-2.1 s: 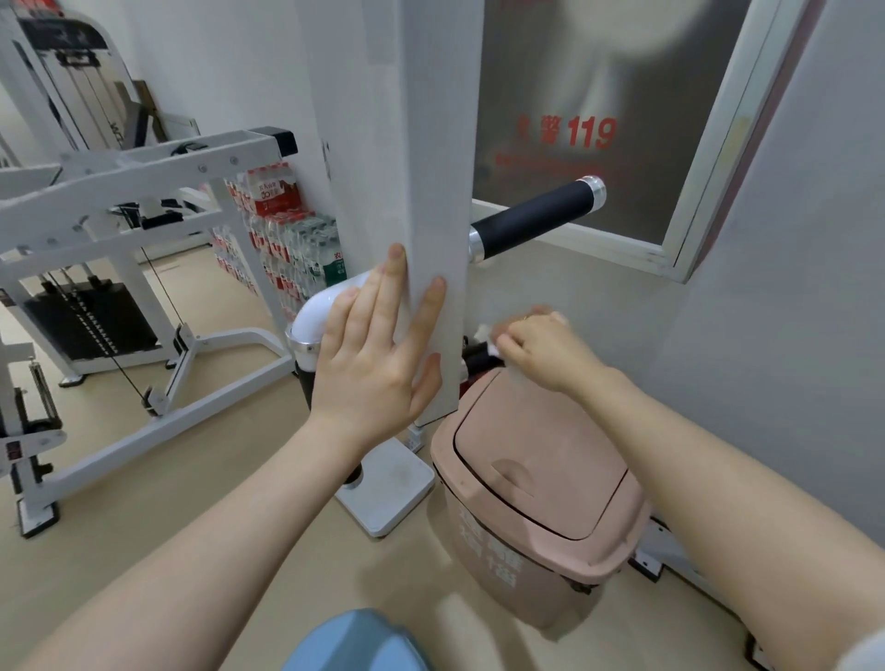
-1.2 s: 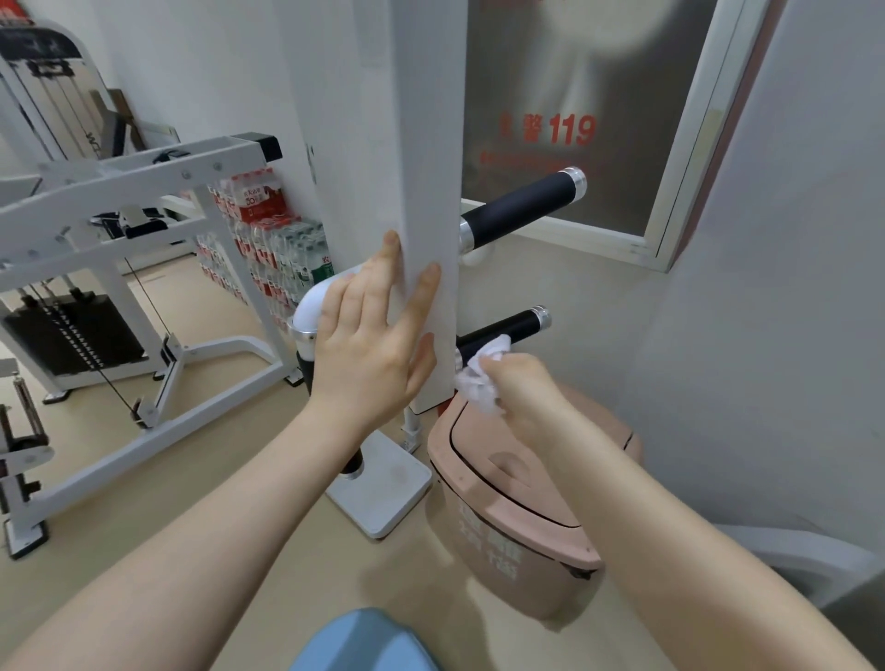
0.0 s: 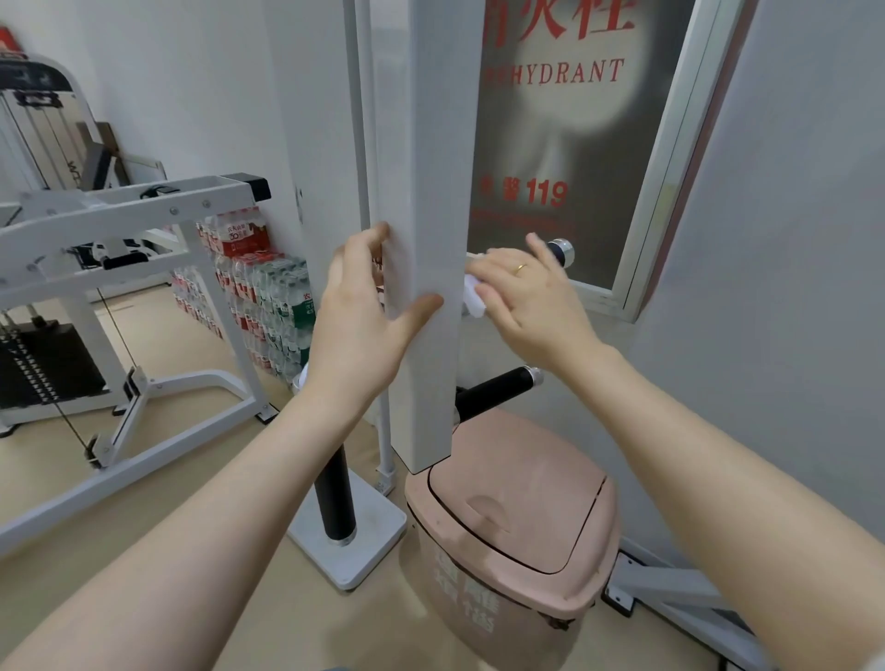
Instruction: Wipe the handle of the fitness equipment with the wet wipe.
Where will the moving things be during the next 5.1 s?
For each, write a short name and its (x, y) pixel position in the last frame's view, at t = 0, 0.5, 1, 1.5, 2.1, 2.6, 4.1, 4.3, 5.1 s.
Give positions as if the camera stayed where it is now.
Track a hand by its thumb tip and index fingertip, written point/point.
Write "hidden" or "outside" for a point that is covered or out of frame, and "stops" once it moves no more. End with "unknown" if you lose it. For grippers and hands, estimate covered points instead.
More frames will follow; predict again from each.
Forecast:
white wet wipe: (474, 292) (509, 251) (535, 245) (518, 266) (486, 247) (497, 248) (476, 252) (493, 242) outside
left hand: (440, 290)/(387, 222) (444, 295)/(389, 216) (437, 293)/(383, 216) (432, 292)/(380, 223) (431, 293)/(381, 220) (430, 290)/(381, 222) (425, 286)/(376, 224) (427, 288)/(368, 211) outside
right hand: (485, 278)/(469, 272) (524, 247)/(512, 267) (536, 259)/(540, 240) (485, 280)/(527, 254) (497, 253)/(482, 267) (468, 267)/(455, 288) (486, 252)/(476, 274) (512, 235)/(495, 247) outside

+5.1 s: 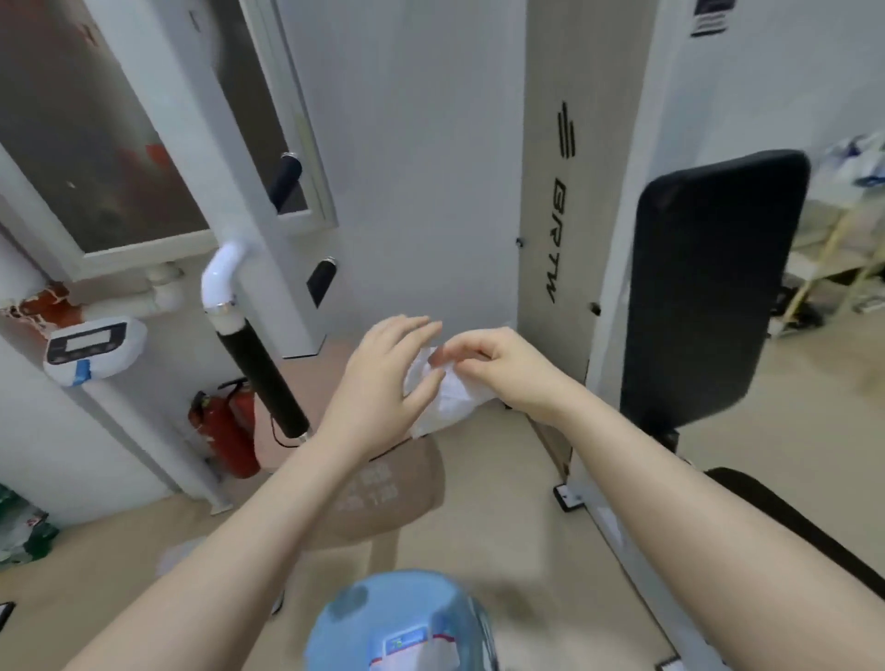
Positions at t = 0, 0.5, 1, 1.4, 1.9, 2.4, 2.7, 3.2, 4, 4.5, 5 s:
white wet wipe: (445, 392) outside outside outside outside outside outside outside outside outside outside
left hand: (447, 366)/(437, 330) outside outside outside outside outside outside outside outside outside outside
right hand: (462, 365)/(431, 366) outside outside outside outside outside outside outside outside outside outside

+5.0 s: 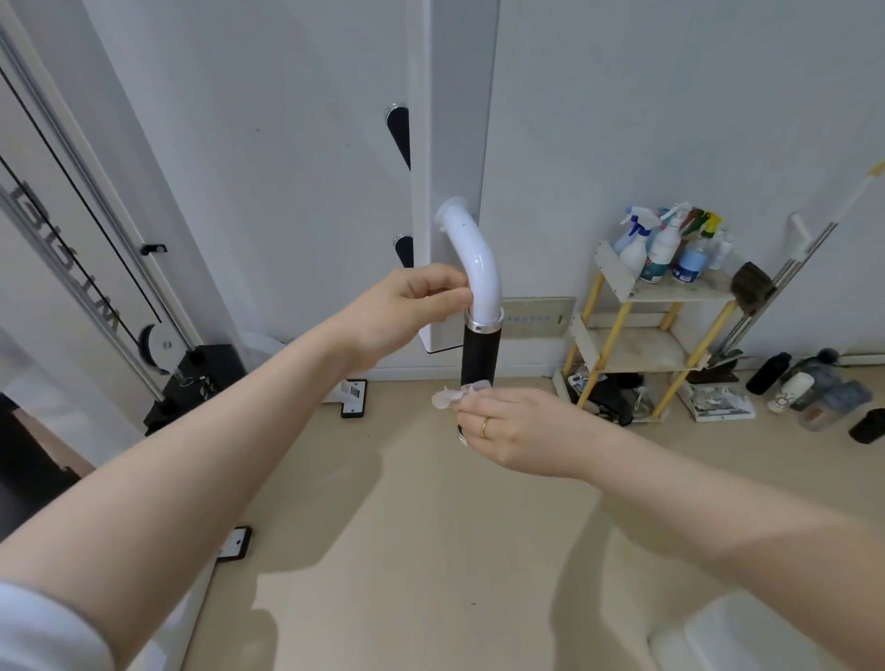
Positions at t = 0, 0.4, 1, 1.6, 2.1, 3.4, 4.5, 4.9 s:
white wet wipe: (458, 396) (443, 379) (481, 345) (445, 421) (405, 396) (375, 386) (312, 289) (348, 277)
left hand: (468, 296)/(484, 300) (477, 295)/(487, 310) (475, 306)/(484, 306) (465, 308)/(476, 301) (467, 315)/(449, 305) (445, 315)/(447, 305) (303, 305)/(211, 159) (336, 182)/(362, 81)
right hand: (478, 411)/(478, 417) (488, 425)/(484, 434) (486, 375)/(460, 358) (461, 415)/(436, 426) (434, 355)/(410, 358) (424, 408)/(397, 408) (301, 271)/(297, 196) (329, 265)/(318, 208)

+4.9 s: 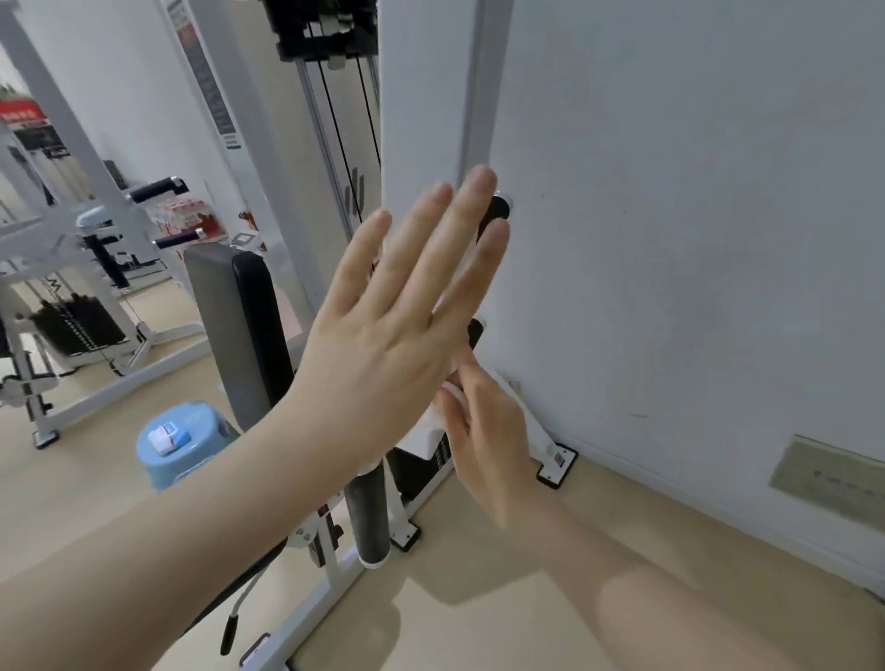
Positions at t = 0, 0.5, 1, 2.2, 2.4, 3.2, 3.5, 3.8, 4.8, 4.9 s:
white wet wipe: (454, 393) (479, 320) (434, 345) (454, 320) (466, 346) (441, 318) (445, 315) (420, 306) (390, 369) (397, 355)
left hand: (441, 306)/(474, 214) (432, 307)/(442, 207) (431, 301)/(440, 201) (440, 304)/(441, 308) (437, 304)/(437, 309) (397, 334)/(418, 296) (399, 324)/(422, 293) (360, 302)/(401, 258) (330, 296)/(370, 256) (333, 294)/(370, 256)
right hand: (435, 377)/(451, 315) (488, 311)/(490, 307) (434, 374)/(410, 374) (460, 344)/(445, 320) (457, 357)/(447, 358) (441, 354)/(416, 326) (459, 348)/(432, 318) (434, 347)/(404, 317) (395, 375)/(381, 370) (399, 358)/(390, 361)

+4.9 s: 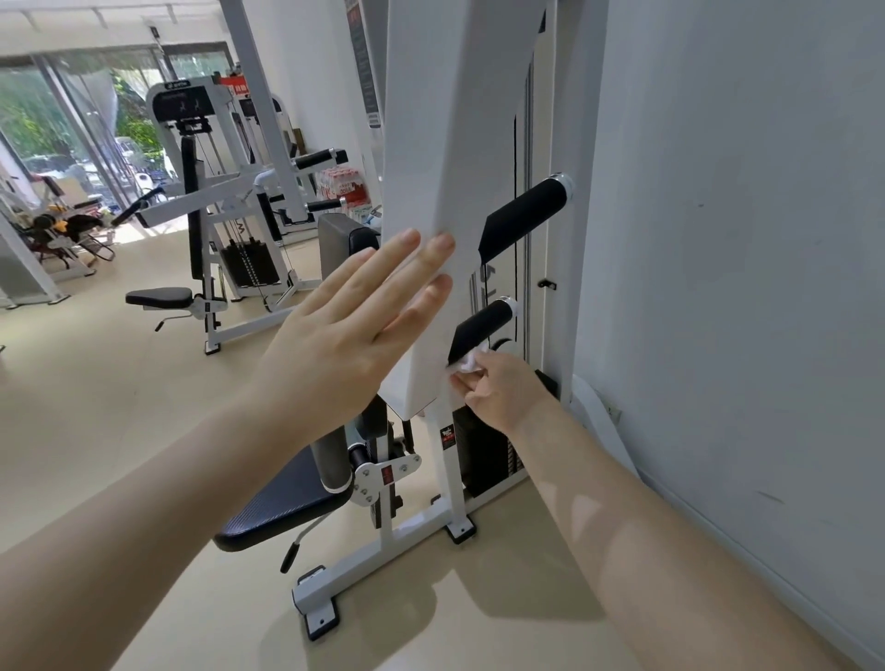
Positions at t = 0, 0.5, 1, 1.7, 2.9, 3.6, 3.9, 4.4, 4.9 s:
white wet wipe: (467, 362) (516, 219) (495, 201) (495, 195) (521, 249) (521, 234) (488, 192) (496, 185) (497, 237)
left hand: (392, 296)/(440, 262) (386, 293)/(432, 260) (381, 289)/(431, 257) (371, 285)/(425, 258) (367, 282)/(425, 256) (359, 279)/(414, 252) (356, 279)/(415, 251) (358, 282)/(417, 251) (379, 282)/(426, 257)
right hand: (469, 366)/(458, 368) (487, 282)/(504, 221) (510, 228)/(484, 199) (498, 224)/(473, 197) (528, 203)/(521, 223) (512, 223)/(509, 214) (465, 256)/(454, 211) (503, 223)/(483, 195) (507, 236)/(499, 223)

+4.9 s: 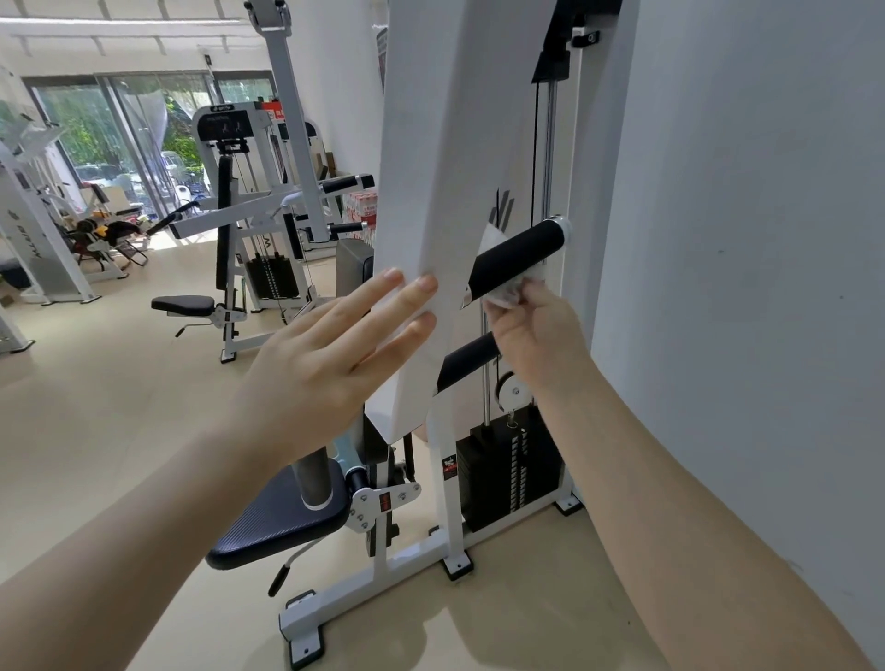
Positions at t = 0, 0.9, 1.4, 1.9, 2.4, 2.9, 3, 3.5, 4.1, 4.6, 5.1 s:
white wet wipe: (503, 279) (563, 393) (427, 514) (121, 473) (29, 395) outside outside (41, 298) (52, 265) (97, 245) (152, 222)
left hand: (378, 322)/(425, 301) (505, 459)/(468, 424) (415, 635)/(450, 522) (95, 460)/(114, 447) (5, 374)/outside outside outside (26, 301)/(32, 296) (44, 265)/(48, 265) (103, 237)/(98, 237) (154, 222)/(155, 219)
right hand: (513, 279)/(506, 266) (565, 444)/(541, 429) (502, 607)/(470, 536) (144, 430)/(132, 440) (56, 359)/(48, 371) outside (1, 338)/outside (54, 290)/(42, 289) (63, 262)/(56, 267) (106, 243)/(120, 238) (154, 218)/(148, 215)

